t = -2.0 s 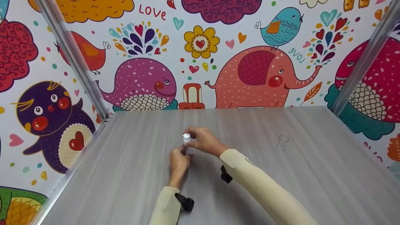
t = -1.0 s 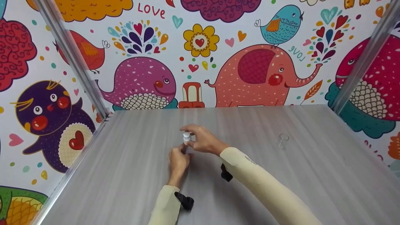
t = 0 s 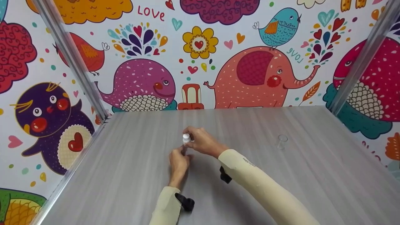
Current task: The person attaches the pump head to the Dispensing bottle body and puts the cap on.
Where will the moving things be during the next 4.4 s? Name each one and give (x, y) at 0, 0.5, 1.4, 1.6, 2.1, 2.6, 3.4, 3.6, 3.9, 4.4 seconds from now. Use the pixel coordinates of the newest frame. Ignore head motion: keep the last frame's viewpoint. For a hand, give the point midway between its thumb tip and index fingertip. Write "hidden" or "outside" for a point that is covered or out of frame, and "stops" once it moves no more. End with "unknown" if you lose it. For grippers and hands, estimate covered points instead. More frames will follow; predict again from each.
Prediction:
right hand: (184, 143) (183, 143) (195, 143) (200, 143) (212, 143) (226, 142) (241, 143) (244, 144) (249, 145) (259, 143)

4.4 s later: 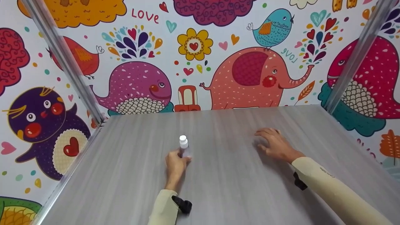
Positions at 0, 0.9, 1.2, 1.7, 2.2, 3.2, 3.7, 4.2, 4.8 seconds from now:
right hand: (256, 143) (269, 136) (273, 135) (275, 140) (276, 144) (276, 143) (275, 141) stops

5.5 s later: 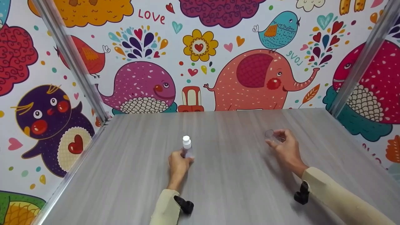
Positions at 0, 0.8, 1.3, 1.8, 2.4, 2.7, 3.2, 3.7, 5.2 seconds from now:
clear plastic cap: (273, 136) (263, 134) (255, 134) (251, 136) (244, 138) (239, 139) (235, 140) (230, 140) (212, 140)
right hand: (271, 141) (261, 139) (253, 140) (251, 141) (242, 143) (237, 145) (233, 145) (228, 144) (211, 145)

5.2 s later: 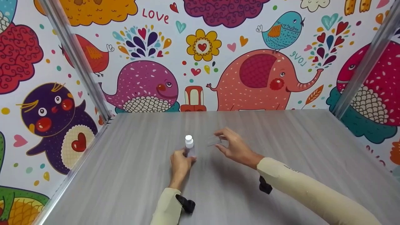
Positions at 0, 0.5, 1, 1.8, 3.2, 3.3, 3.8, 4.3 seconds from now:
clear plastic cap: (214, 140) (207, 140) (201, 136) (195, 131) (189, 138) stops
right hand: (214, 144) (208, 142) (204, 137) (193, 133) (186, 140) stops

